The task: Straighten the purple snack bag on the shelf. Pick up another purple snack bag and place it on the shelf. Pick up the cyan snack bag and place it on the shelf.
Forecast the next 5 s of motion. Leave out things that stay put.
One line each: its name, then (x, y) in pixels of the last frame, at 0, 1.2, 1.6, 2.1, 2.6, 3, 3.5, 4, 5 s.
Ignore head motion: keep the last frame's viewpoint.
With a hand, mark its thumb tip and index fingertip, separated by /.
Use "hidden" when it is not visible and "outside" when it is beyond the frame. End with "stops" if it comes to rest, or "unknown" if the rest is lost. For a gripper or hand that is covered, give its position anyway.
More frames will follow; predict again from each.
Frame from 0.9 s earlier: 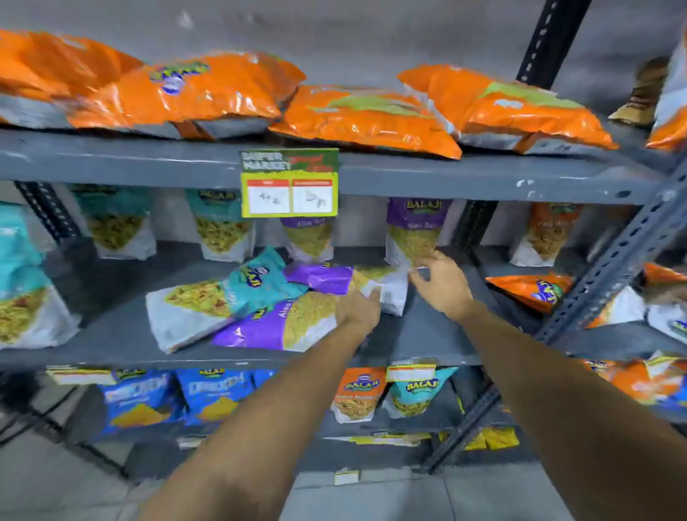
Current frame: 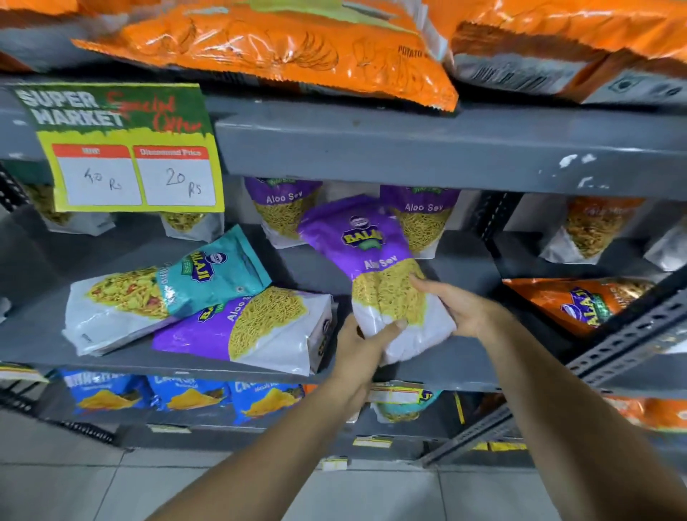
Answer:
purple Aloo Sev snack bag: (379, 275) (459, 270) stops
purple Aloo Sev snack bag: (249, 328) (249, 328) (257, 326) (251, 374) (181, 369) (268, 286) (306, 264) (275, 267) (275, 267)
cyan Khatta Mitha snack bag: (167, 291) (167, 291) (167, 291) (167, 291) (167, 291) (167, 291) (167, 291) (175, 293) (101, 255)
left hand: (405, 323)/(390, 308) (340, 282)/(331, 270) (244, 322)/(228, 345) (235, 378)/(242, 366) (153, 401)/(155, 366) (234, 324)/(226, 267) (241, 269)/(240, 242) (159, 269)/(148, 270) (72, 295)/(65, 281)
right hand: (403, 282)/(387, 296) (493, 287)/(524, 283) (277, 293)/(313, 302) (272, 377)/(274, 367) (199, 425)/(232, 378) (280, 336)/(298, 298) (312, 304)/(355, 279) (185, 282)/(195, 299) (111, 280)/(128, 252)

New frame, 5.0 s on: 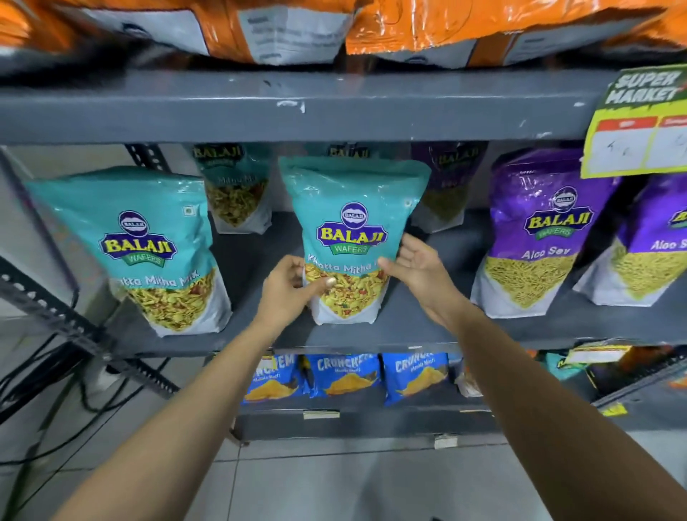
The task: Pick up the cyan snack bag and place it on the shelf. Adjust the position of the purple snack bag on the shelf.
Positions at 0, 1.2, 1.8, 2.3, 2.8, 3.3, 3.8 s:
purple Aloo Sev snack bag: (659, 238) (659, 238) (659, 238) (659, 238) (659, 238) (667, 229) outside
purple Aloo Sev snack bag: (543, 236) (543, 236) (530, 238) (515, 247) stops
cyan Khatta Mitha snack bag: (350, 243) (323, 252) stops
left hand: (331, 281)/(311, 271) (324, 315)/(295, 317) (509, 308)/(473, 275) (495, 281)/(465, 251) (492, 253)/(468, 254) (646, 298)/(595, 265) (665, 308)/(621, 286)
right hand: (378, 263)/(379, 238) (387, 314)/(405, 276) (519, 303)/(526, 275) (522, 283)/(528, 257) (587, 253)/(591, 238) (654, 287)/(660, 262) (679, 296)/(671, 271)

